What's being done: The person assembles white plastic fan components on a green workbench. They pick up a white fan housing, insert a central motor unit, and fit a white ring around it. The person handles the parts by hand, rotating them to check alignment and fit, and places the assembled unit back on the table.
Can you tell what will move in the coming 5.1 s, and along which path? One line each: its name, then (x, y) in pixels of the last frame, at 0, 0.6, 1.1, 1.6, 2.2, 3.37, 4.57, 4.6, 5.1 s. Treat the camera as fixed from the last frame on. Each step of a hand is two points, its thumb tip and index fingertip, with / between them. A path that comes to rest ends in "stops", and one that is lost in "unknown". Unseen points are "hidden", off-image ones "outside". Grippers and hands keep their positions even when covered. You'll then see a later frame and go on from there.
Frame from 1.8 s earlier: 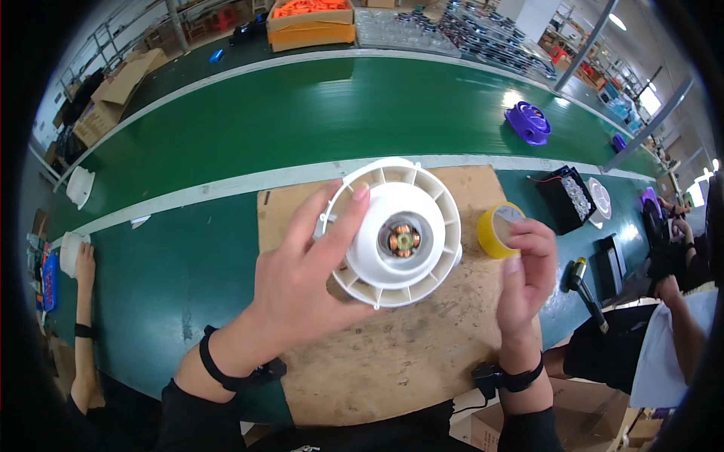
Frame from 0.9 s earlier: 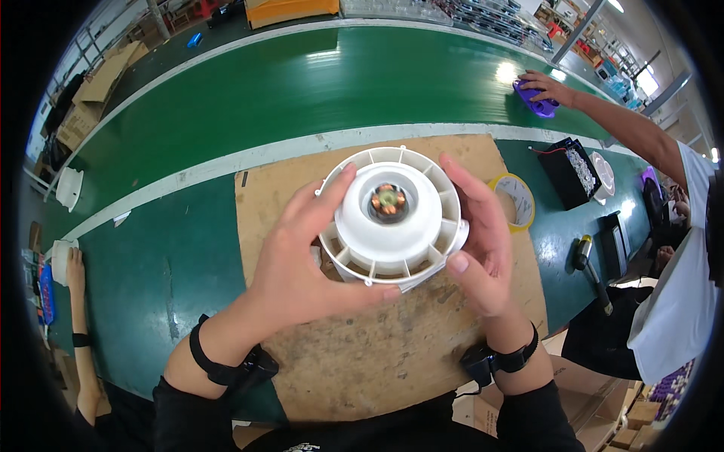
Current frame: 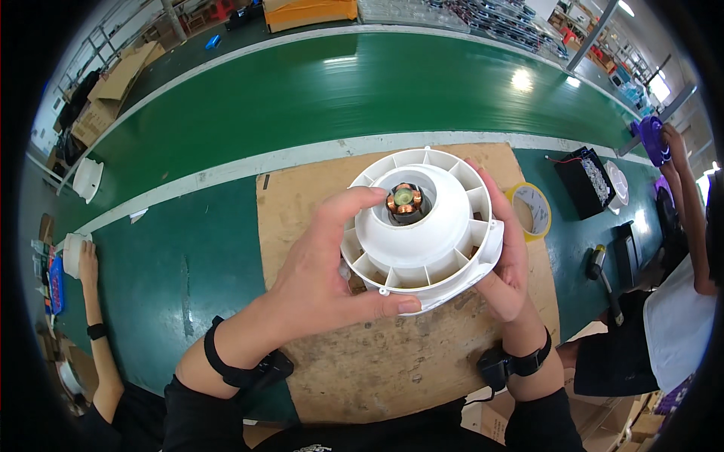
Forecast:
white fan housing with copper motor: (419, 229) (425, 232) (417, 199) (415, 220) (457, 271) (428, 232) (450, 231) (446, 230) (393, 132)
crumpled white tissue: hidden hidden (315, 279) (335, 297) hidden hidden (341, 275) (336, 271) (277, 243)
left hand: (409, 308)/(378, 196) (398, 266)/(376, 187) (286, 179)/(375, 198) (344, 255)/(356, 191) (421, 348)/(420, 233) (405, 280)/(396, 190) (403, 289)/(383, 173) (407, 292)/(380, 170) (223, 145)/(313, 156)

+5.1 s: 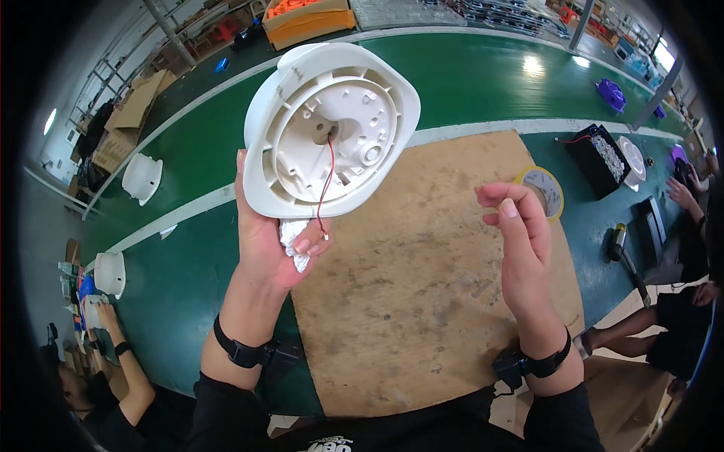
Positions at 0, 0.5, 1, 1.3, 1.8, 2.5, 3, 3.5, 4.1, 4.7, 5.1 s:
white fan housing with copper motor: (330, 130) (424, 189) (338, 83) (348, 71) (377, 71) stops
white fan housing with copper motor: (144, 181) (144, 181) (144, 181) (144, 181) (144, 181) (144, 181) (144, 181) (144, 181) (174, 153) (185, 144) (194, 141)
white plastic ring with red wire: (136, 174) (136, 174) (136, 174) (136, 174) (136, 174) (136, 174) (136, 174) (136, 174) (165, 144) (178, 133) (188, 131)
crumpled white tissue: (294, 243) (354, 281) (302, 208) (284, 182) (266, 153) (330, 225) (281, 230) (240, 235) stops
left hand: (237, 160)/(318, 161) (382, 220)/(391, 196) (362, 114)/(316, 92) (355, 90)/(317, 81) (283, 105)/(281, 111) (356, 206)/(350, 209) (267, 208)/(248, 185) (235, 195)/(237, 192) (196, 147)/(165, 147) (209, 148)/(179, 148) (216, 139)/(165, 147)
right hand: (504, 204)/(488, 187) (408, 261)/(393, 245) (459, 202)/(437, 203) (452, 202)/(437, 207) (433, 209)/(425, 217) (427, 204)/(422, 206) (458, 197)/(448, 205) (458, 199)/(449, 206) (459, 207)/(453, 213) (455, 210)/(449, 216) (453, 212)/(448, 215)

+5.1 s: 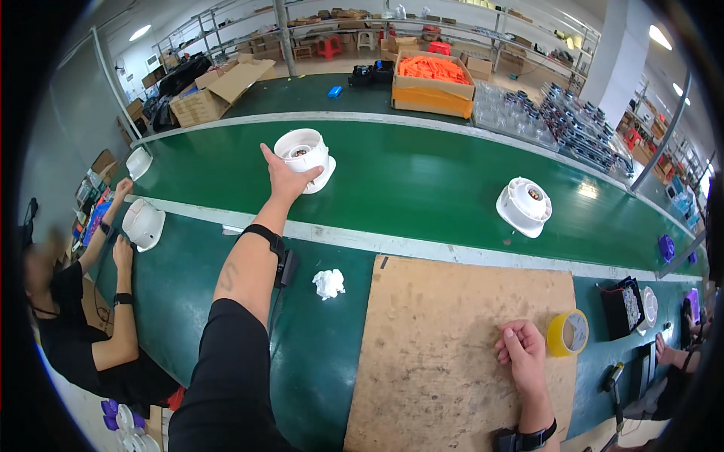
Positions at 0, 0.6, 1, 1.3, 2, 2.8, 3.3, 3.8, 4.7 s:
white fan housing with copper motor: (305, 165) (317, 166) (413, 199) (522, 330) (541, 340) (553, 335) (548, 307) (546, 315) (537, 339)
white plastic ring with red wire: (300, 149) (312, 152) (405, 186) (516, 331) (519, 339) (505, 327) (444, 255) (438, 283) (438, 283)
left hand: (318, 170)/(263, 146) (330, 175)/(286, 151) (414, 246)/(365, 155) (476, 375)/(473, 272) (481, 378)/(484, 278) (472, 384)/(478, 311) (450, 309)/(407, 241) (460, 341)/(465, 287) (465, 361)/(481, 332)
right hand: (508, 329)/(502, 330) (505, 331)/(501, 330) (511, 326)/(502, 328) (526, 344)/(511, 324) (520, 345)/(507, 323) (535, 345)/(518, 318) (558, 331)/(547, 309) (552, 346)/(546, 317) (528, 361)/(515, 334)

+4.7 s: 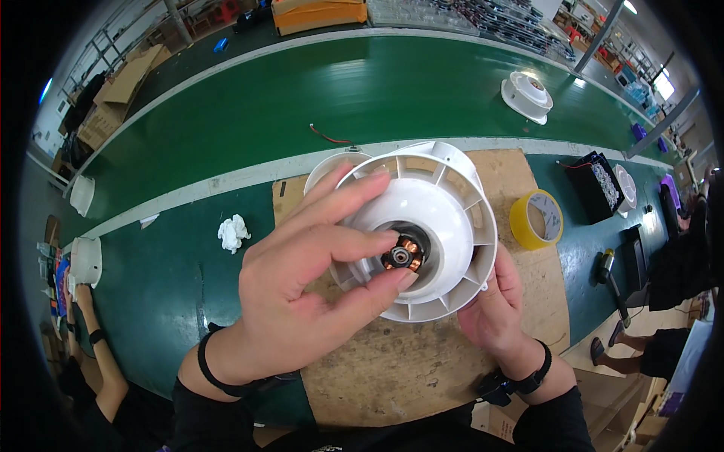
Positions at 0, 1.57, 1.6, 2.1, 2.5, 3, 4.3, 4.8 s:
white fan housing with copper motor: (414, 234) (433, 267) (436, 271) (427, 245) (436, 269) (485, 198) (428, 232) (418, 231)
white plastic ring with red wire: (337, 179) (337, 179) (337, 179) (337, 179) (337, 179) (337, 179) (404, 234) (400, 226)
left hand: (386, 286)/(384, 239) (307, 231)/(420, 227) (322, 244)/(427, 237) (387, 328)/(352, 154) (442, 341)/(459, 246) (372, 250)/(316, 154) (415, 335)/(356, 172) (429, 338)/(339, 179)
right hand: (488, 266)/(461, 232) (442, 303)/(458, 285) (440, 303)/(453, 284) (503, 279)/(502, 247) (501, 269)/(480, 229) (540, 215)/(521, 207) (504, 247)/(469, 220) (487, 257)/(460, 221)

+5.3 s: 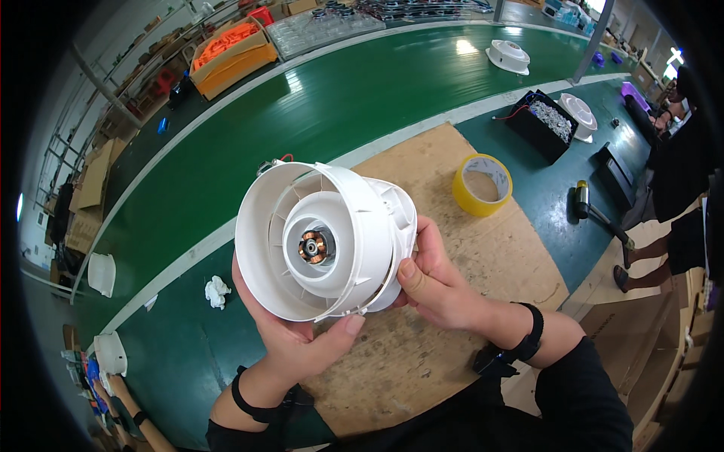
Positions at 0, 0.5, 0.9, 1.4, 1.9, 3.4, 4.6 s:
white fan housing with copper motor: (343, 241) (346, 238) (345, 237) (339, 239) (337, 241) (329, 222) (290, 129)
white plastic ring with red wire: (316, 241) (321, 242) (321, 240) (317, 242) (316, 246) (305, 197) (277, 116)
left hand: (356, 319)/(253, 235) (370, 327)/(254, 227) (365, 326)/(269, 222) (365, 331)/(271, 218) (371, 331)/(269, 222) (353, 263)/(287, 185) (307, 148)/(258, 139)
right hand: (403, 255)/(389, 220) (406, 251)/(394, 213) (409, 246)/(398, 212) (409, 250)/(396, 217) (408, 251)/(396, 218) (406, 219)/(384, 204) (389, 219)/(379, 214)

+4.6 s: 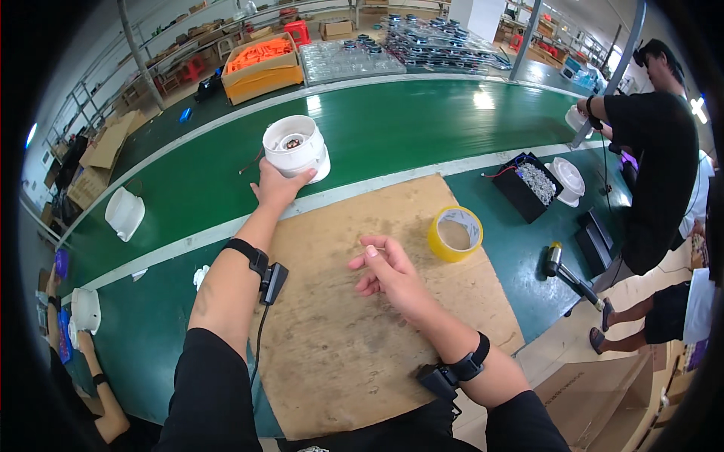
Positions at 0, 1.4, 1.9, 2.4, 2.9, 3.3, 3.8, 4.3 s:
white fan housing with copper motor: (300, 156) (348, 147) stops
white plastic ring with red wire: (292, 141) (346, 126) stops
white fan housing with ring fitted: (124, 214) (124, 214) (124, 214) (124, 214) (124, 214) (124, 214) (136, 191) (166, 172)
left hand: (311, 173)/(270, 155) (270, 263)/(263, 233) (276, 265)/(271, 239) (280, 248)/(274, 232) (188, 226)/(193, 220) (163, 223)/(143, 226) (179, 196)/(139, 204) (179, 193)/(151, 191)
right hand: (368, 248)/(361, 243) (352, 253)/(348, 249) (354, 259)/(350, 253) (367, 259)/(364, 251) (370, 263)/(365, 255) (369, 264)/(365, 256) (372, 267)/(368, 257) (364, 271)/(360, 264)

